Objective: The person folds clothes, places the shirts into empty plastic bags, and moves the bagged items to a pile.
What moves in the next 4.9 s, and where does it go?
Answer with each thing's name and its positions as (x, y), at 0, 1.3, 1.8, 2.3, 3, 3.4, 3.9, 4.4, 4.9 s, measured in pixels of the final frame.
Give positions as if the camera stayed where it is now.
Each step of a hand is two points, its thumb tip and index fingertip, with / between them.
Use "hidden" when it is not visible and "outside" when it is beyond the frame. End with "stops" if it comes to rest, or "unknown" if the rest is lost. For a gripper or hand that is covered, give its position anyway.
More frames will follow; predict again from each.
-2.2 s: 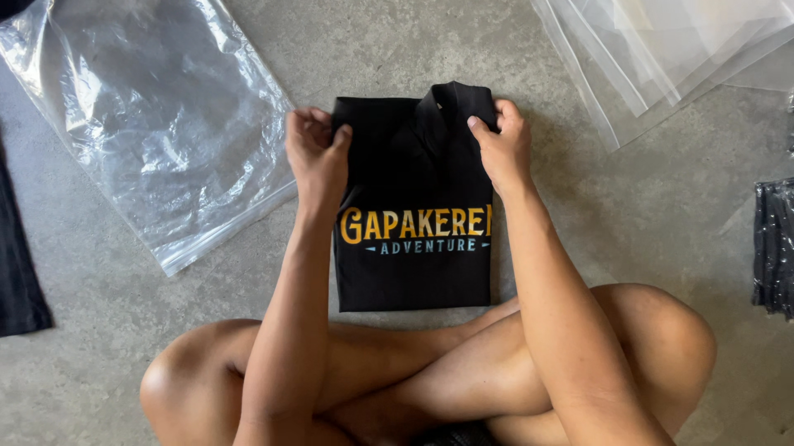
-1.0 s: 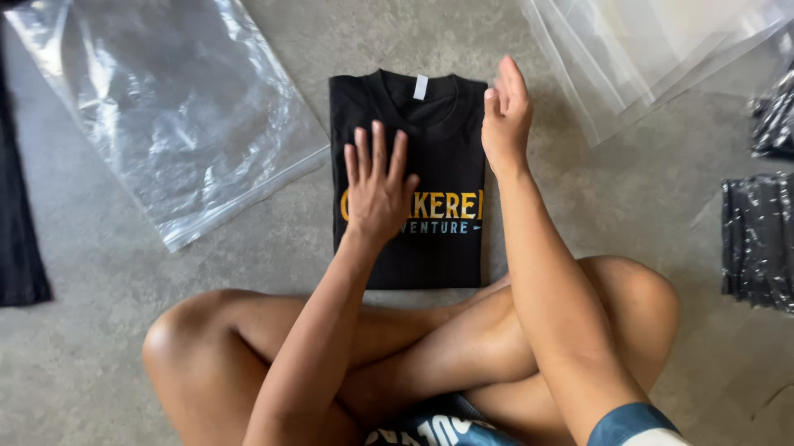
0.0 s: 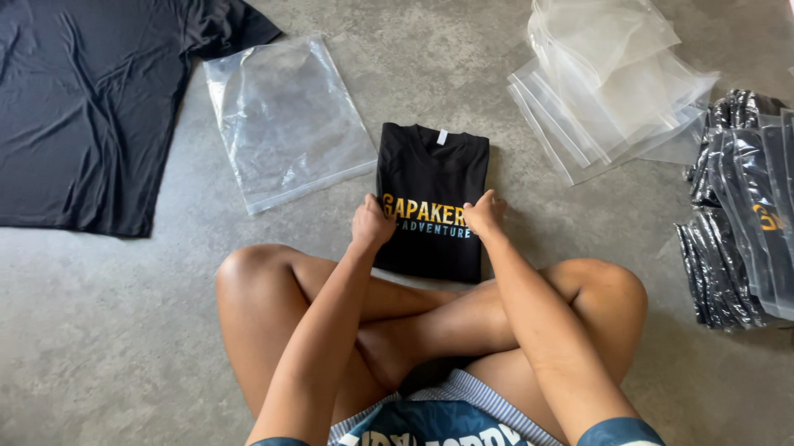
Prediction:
black T-shirt with yellow logo: (431, 201) (439, 201) (413, 178) (406, 226) (404, 201) (418, 186) (440, 181) (436, 192) (440, 193)
clear plastic zip bag: (289, 121) (289, 121) (287, 141) (307, 144) (359, 152) (427, 145) (432, 161) (448, 158) (450, 161)
left hand: (400, 220)/(378, 210) (313, 202)/(318, 181) (348, 191)/(340, 190) (372, 183)/(367, 183) (398, 198)/(400, 205) (404, 192)/(373, 149) (426, 214)/(406, 212) (470, 311)/(470, 300) (442, 226)/(444, 201)
right hand: (464, 209)/(489, 200) (439, 196)/(448, 174) (422, 189)/(415, 167) (406, 232)/(378, 230) (403, 217)/(386, 190) (424, 197)/(428, 170) (452, 172)/(461, 155) (446, 170)/(453, 154) (453, 213)/(478, 191)

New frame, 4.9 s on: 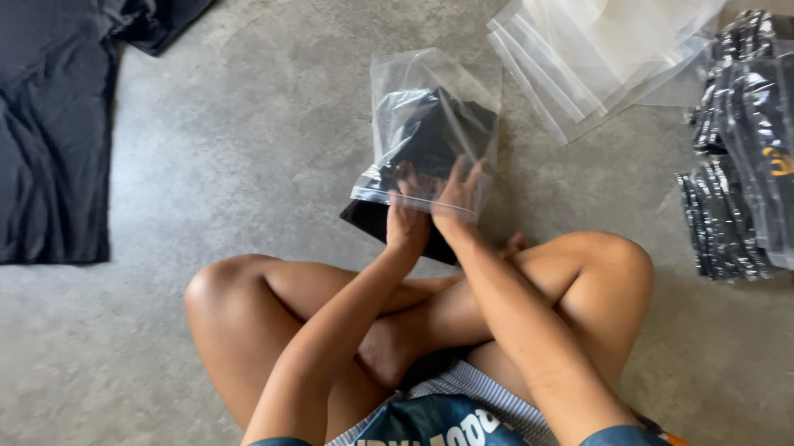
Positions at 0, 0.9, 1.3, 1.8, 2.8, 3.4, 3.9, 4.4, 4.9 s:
black T-shirt with yellow logo: (424, 171) (413, 144) (414, 133) (416, 130) (436, 83) (439, 83) (437, 96) (426, 111) (398, 110)
clear plastic zip bag: (432, 134) (412, 110) (413, 106) (420, 105) (438, 75) (441, 76) (436, 89) (425, 108) (394, 108)
left hand: (430, 208)/(430, 181) (428, 155)/(407, 125) (412, 98)/(379, 79) (415, 162)/(400, 123) (453, 138)/(428, 101) (393, 165)/(369, 125) (358, 164)/(349, 135) (389, 177)/(366, 176) (379, 199)/(365, 205)
right hand: (441, 190)/(466, 163) (404, 192)/(391, 176) (401, 181)/(378, 165) (412, 197)/(390, 164) (422, 176)/(396, 141) (483, 172)/(490, 173) (502, 172)/(504, 171) (516, 172)/(507, 181) (484, 170)/(482, 167)

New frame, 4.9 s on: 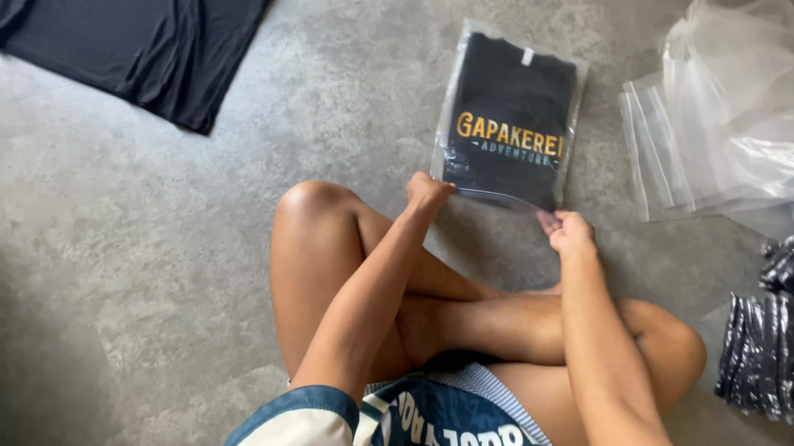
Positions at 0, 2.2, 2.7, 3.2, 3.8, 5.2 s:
black T-shirt with yellow logo: (511, 121) outside hidden hidden hidden hidden
clear plastic zip bag: (511, 118) outside hidden hidden hidden hidden
plain black T-shirt: (136, 47) (136, 47) (136, 47) outside outside (456, 138)
left hand: (461, 191)/(443, 192) outside (509, 176)/(510, 168) (211, 136)/(202, 120) (210, 77)/(206, 74) (139, 79)/(112, 92)

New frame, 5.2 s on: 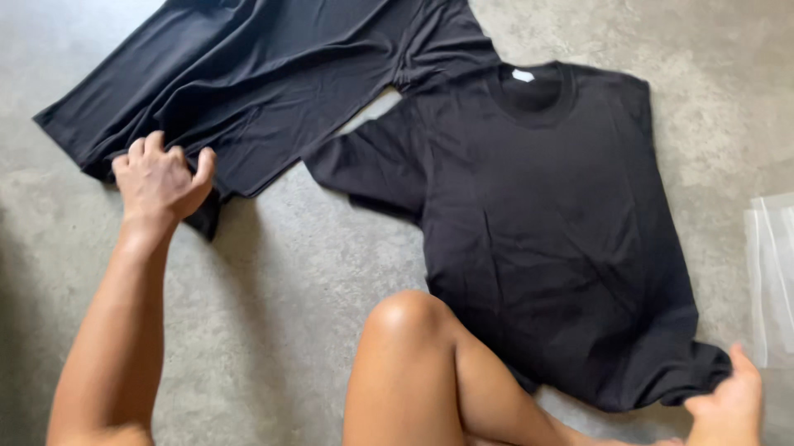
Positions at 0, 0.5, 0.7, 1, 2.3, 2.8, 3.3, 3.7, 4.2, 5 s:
plain black T-shirt: (546, 235) (546, 206) (544, 192) (557, 194) (678, 351) (608, 280) (710, 211) (597, 198) (556, 241) (566, 243)
pile of dark T-shirts: (254, 81) (253, 78) (287, 63) hidden (209, 95) stops
left hand: (221, 163)/(189, 169) (308, 50)/(256, 21) (230, 42)/(223, 34) unknown
right hand: (728, 352)/(703, 344) (506, 306)/(530, 269) (501, 297)/(527, 265) (504, 299)/(531, 267) outside outside outside (639, 355)/(670, 317) (705, 373)/(687, 351) (731, 332)/(748, 327)

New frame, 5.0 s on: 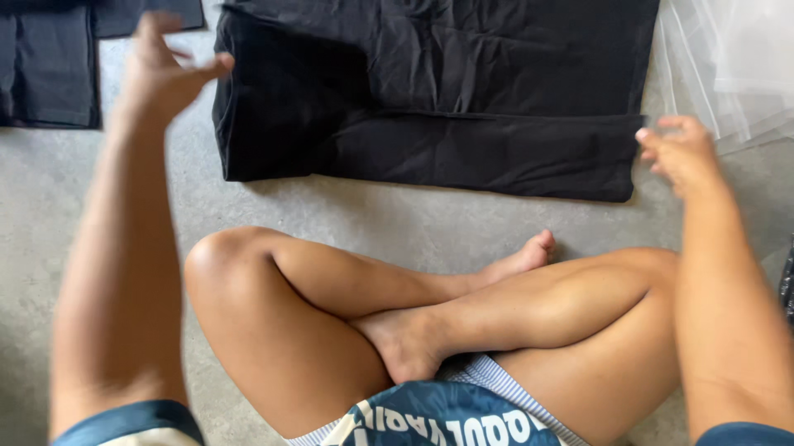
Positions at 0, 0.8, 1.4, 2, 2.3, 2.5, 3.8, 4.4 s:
plain black T-shirt: (440, 93) (434, 101) (426, 102) (424, 70) (400, 38) (386, 19) (408, 68) (412, 68)
left hand: (232, 66)/(180, 34) (228, 141)/(222, 147) (306, 128)/(280, 85) outside unknown
right hand: (638, 135)/(655, 125) (607, 183)/(629, 184) (525, 152)/(566, 113) outside unknown

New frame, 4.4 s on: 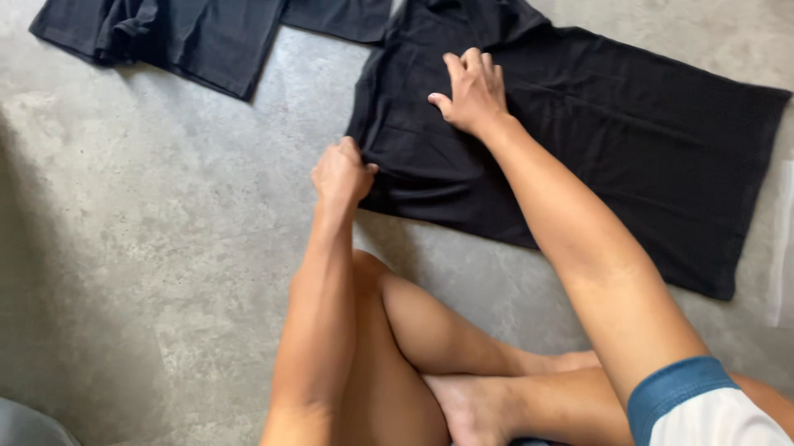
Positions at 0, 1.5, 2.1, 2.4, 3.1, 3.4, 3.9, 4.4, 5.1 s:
plain black T-shirt: (558, 155) (558, 154) (557, 156) (536, 167) (543, 169) (551, 167) (544, 210) (538, 202) (515, 201)
left hand: (376, 172)/(353, 165) (407, 179)/(399, 140) (412, 180)/(385, 134) (382, 203)/(357, 156) (426, 12)/(432, 11) (403, 14)/(412, 1) (364, 197)/(372, 187) (385, 110)/(359, 125) (386, 117)/(370, 88)
right hand: (429, 102)/(448, 64) (671, 261)/(698, 240) (667, 248)/(704, 242) (649, 255)/(693, 244) (732, 117)/(730, 101) (767, 143)/(762, 135) (703, 238)/(702, 233) (714, 220)/(729, 210) (690, 208)/(728, 196)

